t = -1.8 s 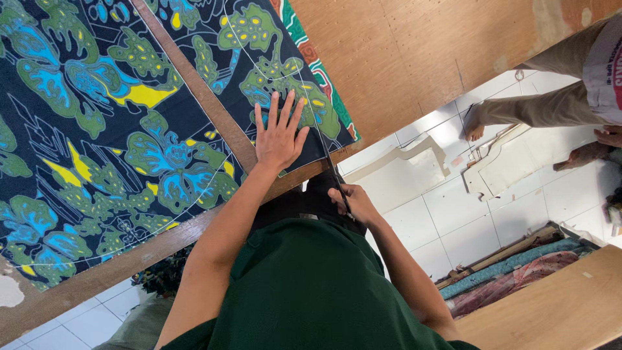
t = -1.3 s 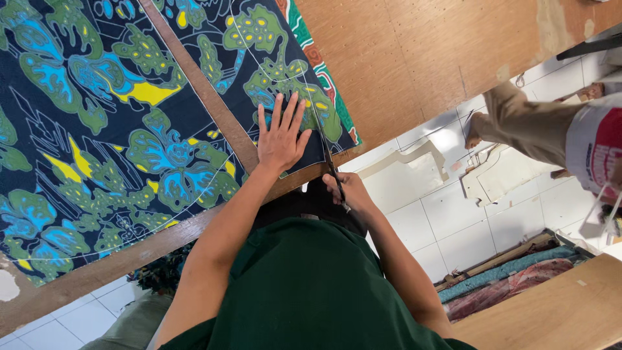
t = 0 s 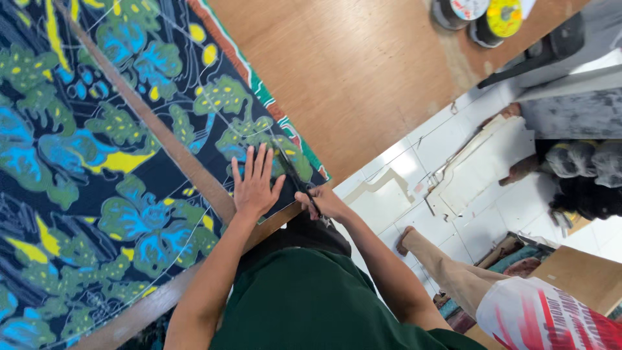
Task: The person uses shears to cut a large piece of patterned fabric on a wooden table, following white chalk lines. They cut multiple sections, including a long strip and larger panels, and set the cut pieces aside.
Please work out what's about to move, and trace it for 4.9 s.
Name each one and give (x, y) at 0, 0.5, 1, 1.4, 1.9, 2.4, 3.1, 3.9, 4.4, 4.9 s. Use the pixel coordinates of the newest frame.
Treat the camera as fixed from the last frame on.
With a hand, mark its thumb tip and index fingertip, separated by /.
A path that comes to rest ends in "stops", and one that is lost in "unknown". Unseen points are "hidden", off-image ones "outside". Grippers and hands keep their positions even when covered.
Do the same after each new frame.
black tailor's shears: (297, 181) (318, 186) (340, 125) (328, 112) (327, 114) (317, 125) (315, 149) (289, 149) (267, 132) (257, 121)
left hand: (284, 175)/(270, 147) (266, 166)/(245, 146) (281, 156)/(254, 141) (284, 152)/(257, 140) (283, 150)/(259, 135) (282, 149)/(255, 136) (280, 152)/(252, 139) (257, 139)/(239, 112) (253, 138)/(233, 110) (214, 87)/(202, 60)
right hand: (298, 193)/(307, 208) (326, 201)/(336, 205) (359, 135)/(377, 124) (352, 117)/(367, 101) (350, 121)/(369, 107) (339, 134)/(358, 124) (323, 163)/(340, 165) (295, 166)/(307, 177) (274, 155)/(287, 167) (257, 141)/(271, 154)

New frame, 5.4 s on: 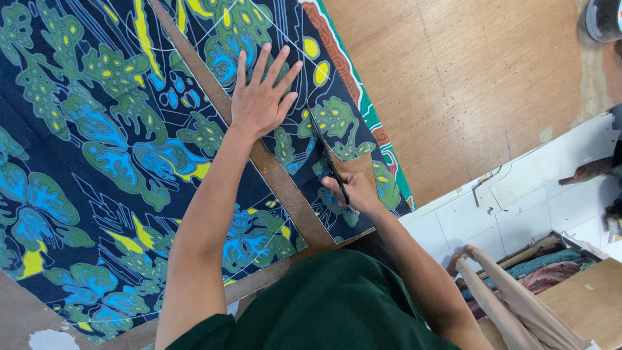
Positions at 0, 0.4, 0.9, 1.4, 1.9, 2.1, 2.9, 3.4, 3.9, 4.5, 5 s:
black tailor's shears: (327, 156) (319, 150) (309, 147) (296, 141) (285, 125) (280, 120) (289, 125) (299, 109) (310, 98) (331, 114) (474, 143)
small patterned fabric offcut: hidden hidden hidden hidden hidden hidden hidden hidden (353, 135) (353, 135) (431, 162)
right hand: (324, 180)/(335, 193) (314, 173)/(324, 188) (298, 170)/(303, 186) (282, 154)/(281, 174) (263, 139)/(255, 160) (259, 133)/(249, 153) (274, 139)/(259, 156) (287, 119)/(270, 133) (300, 108)/(280, 124) (321, 127)/(306, 143) (453, 164)/(441, 176)

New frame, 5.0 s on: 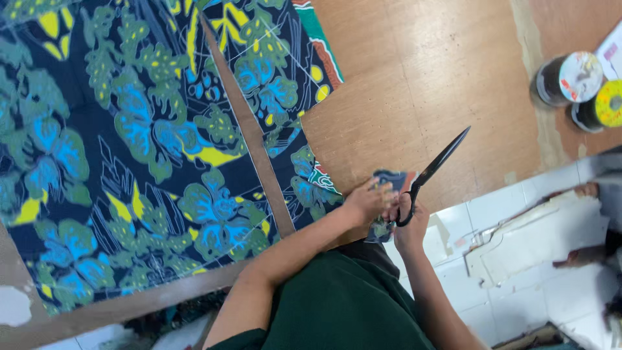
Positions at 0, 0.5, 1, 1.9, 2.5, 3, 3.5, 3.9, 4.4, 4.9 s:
black tailor's shears: (424, 178) (458, 151) (445, 157) (413, 166) (385, 189) (380, 187) (374, 177) (365, 165) (354, 146) (345, 129)
narrow shaped piece of layered patterned fabric: (280, 141) (280, 141) (300, 113) (328, 197) stops
small patterned fabric offcut: (391, 194) (295, 275) (279, 259) hidden hidden hidden hidden hidden hidden hidden
left hand: (381, 217)/(388, 199) (294, 286)/(292, 268) (325, 211)/(326, 197) (356, 263)/(356, 250) (327, 135)/(319, 111) (328, 127)/(322, 103) (326, 124)/(322, 100) (324, 123)/(321, 99) (323, 119)/(313, 95) (323, 116)/(307, 92)
right hand: (405, 194)/(394, 205) (444, 167)/(438, 179) (433, 175)/(430, 187) (411, 192)/(423, 203) (398, 213)/(404, 225) (384, 205)/(393, 216) (379, 196)/(387, 207) (369, 183)/(378, 194) (356, 164)/(367, 175) (345, 147)/(356, 159)

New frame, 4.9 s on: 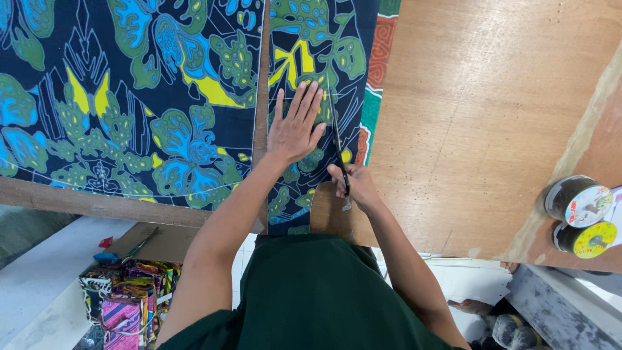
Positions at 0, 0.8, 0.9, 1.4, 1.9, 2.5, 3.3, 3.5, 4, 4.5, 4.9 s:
black tailor's shears: (338, 146) (351, 67) (348, 61) (336, 56) (319, 54) (301, 54) (418, 101) (474, 149) (442, 154) (431, 179) (411, 182)
narrow shaped piece of layered patterned fabric: (293, 190) (293, 190) (293, 190) (293, 190) (293, 190) (293, 190) (293, 190) (293, 190) (293, 190) (278, 174) (293, 113)
long patterned fabric offcut: hidden hidden hidden hidden hidden (310, 6) (349, 19) (407, 71) (199, 256) (198, 191) (198, 191)
left hand: (323, 124)/(318, 89) (259, 35)/(265, 5) (258, 35)/(264, 4) (265, 38)/(269, 8) (262, 35)/(265, 5) (261, 32)/(265, 4) (305, 21)/(308, 7) (388, 105)/(396, 93) (161, 264)/(170, 252) (274, 186)/(271, 163) (310, 92)/(307, 62)
right hand: (330, 165)/(335, 180) (376, 100)/(400, 97) (376, 92)/(398, 86) (371, 87)/(398, 77) (354, 89)/(380, 79) (332, 92)/(357, 86) (419, 145)/(423, 145) (449, 175)/(446, 177) (419, 168)/(421, 175) (406, 190)/(429, 198) (387, 197)/(409, 206)

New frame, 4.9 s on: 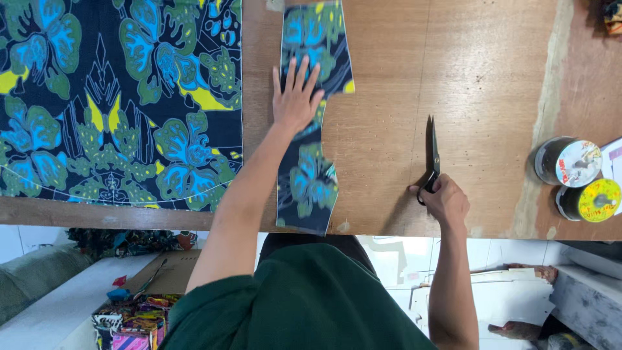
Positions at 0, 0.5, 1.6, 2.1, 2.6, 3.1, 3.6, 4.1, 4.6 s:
black tailor's shears: (433, 163) (429, 108) (429, 108) (429, 108) (429, 108) (429, 108) hidden hidden hidden
narrow shaped piece of layered patterned fabric: (307, 119) (304, 82) (314, 85) (313, 74) (307, 74) (268, 126) (215, 236) (46, 349) outside
left hand: (322, 94)/(316, 66) (268, 133)/(269, 123) (294, 130)/(289, 122) (289, 129)/(288, 130) (286, 125)/(282, 125) (253, 145)/(277, 137) (228, 207)/(230, 198) (182, 278)/(183, 265) (100, 255)/(108, 244)
right hand: (410, 190)/(435, 197) (329, 202)/(324, 183) (331, 50)/(340, 33) (341, 24)/(348, 22) (301, 105)/(297, 86) (291, 168)/(274, 165) (257, 247)/(242, 257) (105, 278)/(90, 291) outside

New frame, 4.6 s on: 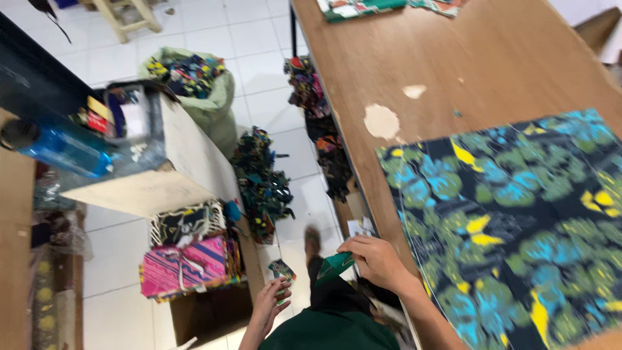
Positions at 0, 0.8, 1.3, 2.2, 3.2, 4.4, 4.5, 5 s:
narrow shaped piece of layered patterned fabric: (333, 266) (322, 34) outside outside outside outside stops
small bundle of folded green and navy fabric pieces: (434, 5) (434, 5) (434, 5) (434, 5) outside outside outside outside
left hand: (278, 283)/(285, 280) (274, 128)/(272, 136) outside outside outside outside outside outside
right hand: (356, 254)/(343, 250) (341, 27)/(332, 22) outside outside outside outside outside outside

